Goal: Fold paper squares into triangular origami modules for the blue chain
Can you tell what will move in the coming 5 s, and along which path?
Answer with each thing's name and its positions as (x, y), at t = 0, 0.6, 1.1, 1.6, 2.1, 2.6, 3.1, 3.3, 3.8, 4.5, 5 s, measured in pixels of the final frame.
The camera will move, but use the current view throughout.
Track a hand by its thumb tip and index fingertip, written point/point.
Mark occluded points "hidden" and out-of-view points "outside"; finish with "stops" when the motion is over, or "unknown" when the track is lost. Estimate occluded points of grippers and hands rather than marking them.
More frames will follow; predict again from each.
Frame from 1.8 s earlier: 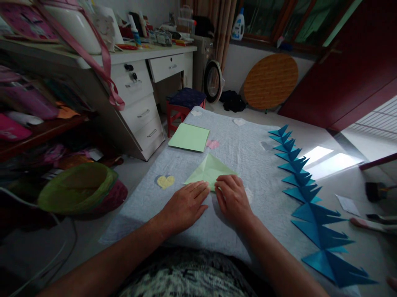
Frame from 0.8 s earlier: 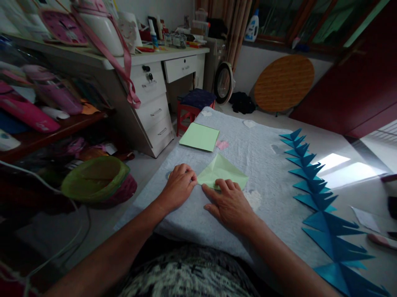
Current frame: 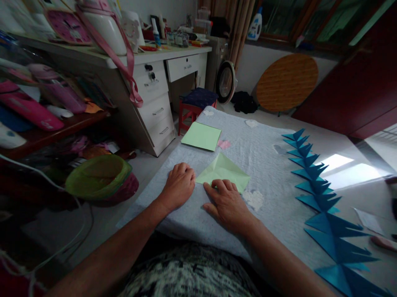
light green origami paper sheet: (223, 172) (223, 172) (223, 173) (223, 174) (223, 175) (226, 175) (236, 177) (237, 176) (239, 181) (239, 183) (241, 170)
left hand: (192, 178)/(194, 181) (198, 195)/(203, 184) (201, 199)/(206, 186) (196, 199)/(201, 188) (194, 198)/(195, 185) (215, 189)/(220, 174) (229, 176)/(223, 180) (229, 175)/(224, 176) (221, 196)/(227, 202) (222, 181)/(220, 182) (222, 166)/(218, 162)
right hand: (202, 206)/(203, 186) (200, 205)/(200, 186) (203, 205)/(206, 192) (227, 209)/(226, 194) (241, 210)/(239, 199) (238, 189)/(237, 190) unknown

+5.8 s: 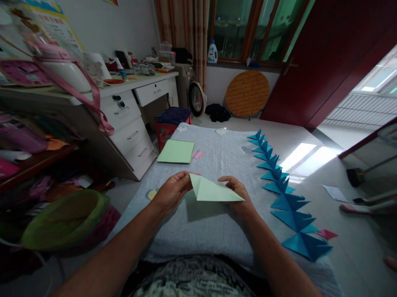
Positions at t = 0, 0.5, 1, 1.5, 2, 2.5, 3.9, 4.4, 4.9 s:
left hand: (194, 175)/(196, 177) (190, 187)/(198, 181) (194, 199)/(203, 191) (204, 198)/(205, 204) (199, 193)/(201, 183) (200, 191)/(203, 190) (199, 190)/(208, 185) (200, 191)/(208, 184) (206, 191)/(209, 187)
right hand: (218, 195)/(219, 183) (228, 188)/(221, 183) (216, 205)/(205, 190) (219, 201)/(211, 201) (220, 193)/(217, 190) (220, 195)/(217, 196) (222, 196)/(219, 196) (222, 196)/(219, 196) (223, 195)/(221, 193)

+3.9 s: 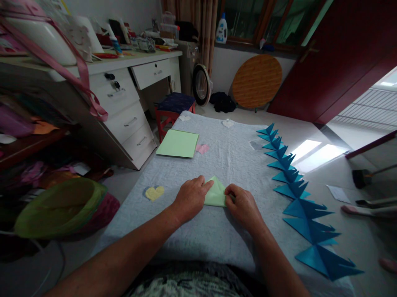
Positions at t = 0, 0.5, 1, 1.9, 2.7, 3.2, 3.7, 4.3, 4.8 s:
left hand: (203, 189)/(212, 183) (204, 189)/(212, 182) (210, 191)/(214, 185) (212, 194)/(216, 187) (193, 203)/(203, 196) (182, 220)/(187, 204) (178, 217)/(180, 203) (206, 223)/(210, 208) (183, 219)/(187, 204)
right hand: (229, 198)/(225, 197) (228, 197)/(225, 197) (230, 196)/(227, 194) (223, 218)/(215, 202) (200, 229)/(202, 203) (213, 229)/(213, 207) (241, 231)/(241, 211) (215, 222)/(209, 208) (238, 225)/(234, 212)

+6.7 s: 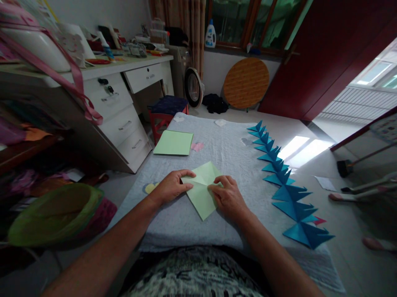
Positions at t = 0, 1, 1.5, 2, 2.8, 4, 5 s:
left hand: (194, 186)/(196, 178) (198, 178)/(202, 175) (191, 180)/(195, 178) (201, 185)/(207, 179) (200, 184)/(203, 183) (210, 183)/(213, 178) (213, 179)/(209, 181)
right hand: (214, 190)/(207, 190) (214, 192)/(208, 187) (225, 188)/(223, 179) (224, 188)/(219, 183) (227, 188)/(223, 183) (216, 180)/(213, 174) (219, 182)/(218, 176)

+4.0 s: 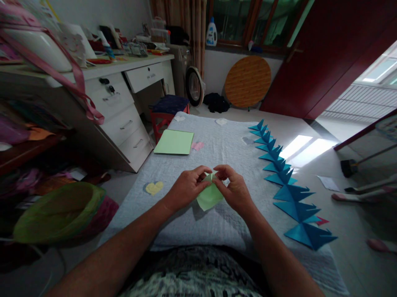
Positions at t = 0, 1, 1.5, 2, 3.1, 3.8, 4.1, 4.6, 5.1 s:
light green origami paper sheet: (210, 193) (211, 186) (211, 183) (212, 181) (211, 183) (209, 187) (210, 183) (209, 181) (208, 178)
left hand: (210, 182)/(213, 178) (213, 179)/(209, 180) (210, 176)/(212, 174) (211, 203)/(214, 190) (211, 224)/(218, 201) (209, 194)/(205, 177) (210, 185)/(207, 184) (211, 183)/(204, 184) (204, 172)/(202, 182)
right hand: (216, 179)/(213, 173) (219, 182)/(218, 176) (217, 184)/(216, 171) (216, 185)/(217, 170) (226, 177)/(228, 166) (220, 183)/(219, 183) (219, 180)/(218, 179) (216, 179)/(219, 181) (214, 180)/(217, 184)

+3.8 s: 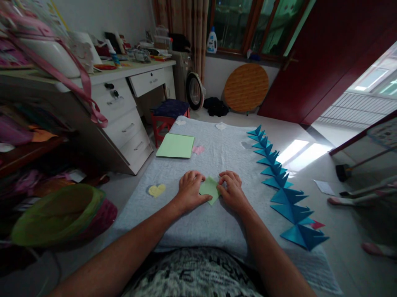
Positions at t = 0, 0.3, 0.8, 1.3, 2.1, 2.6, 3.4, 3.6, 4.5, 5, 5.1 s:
light green origami paper sheet: (210, 190) (211, 185) (210, 184) (209, 181) stops
left hand: (210, 197)/(205, 180) (211, 187)/(208, 187) (212, 185)/(205, 187) (205, 175)/(203, 185) (207, 183)/(205, 168) (209, 188)/(206, 179) (210, 187)/(208, 187) (209, 185)/(207, 185) (208, 186)/(206, 190) (207, 185)/(209, 184) (207, 185)/(208, 180)
right hand: (220, 186)/(219, 186) (219, 183)/(218, 181) (217, 182)/(219, 184) (215, 183)/(218, 187) (218, 180)/(221, 179) (218, 182)/(221, 178) (216, 185)/(218, 183) (218, 185)/(217, 176) (217, 186)/(212, 176) (217, 186)/(212, 184) (217, 186)/(212, 184)

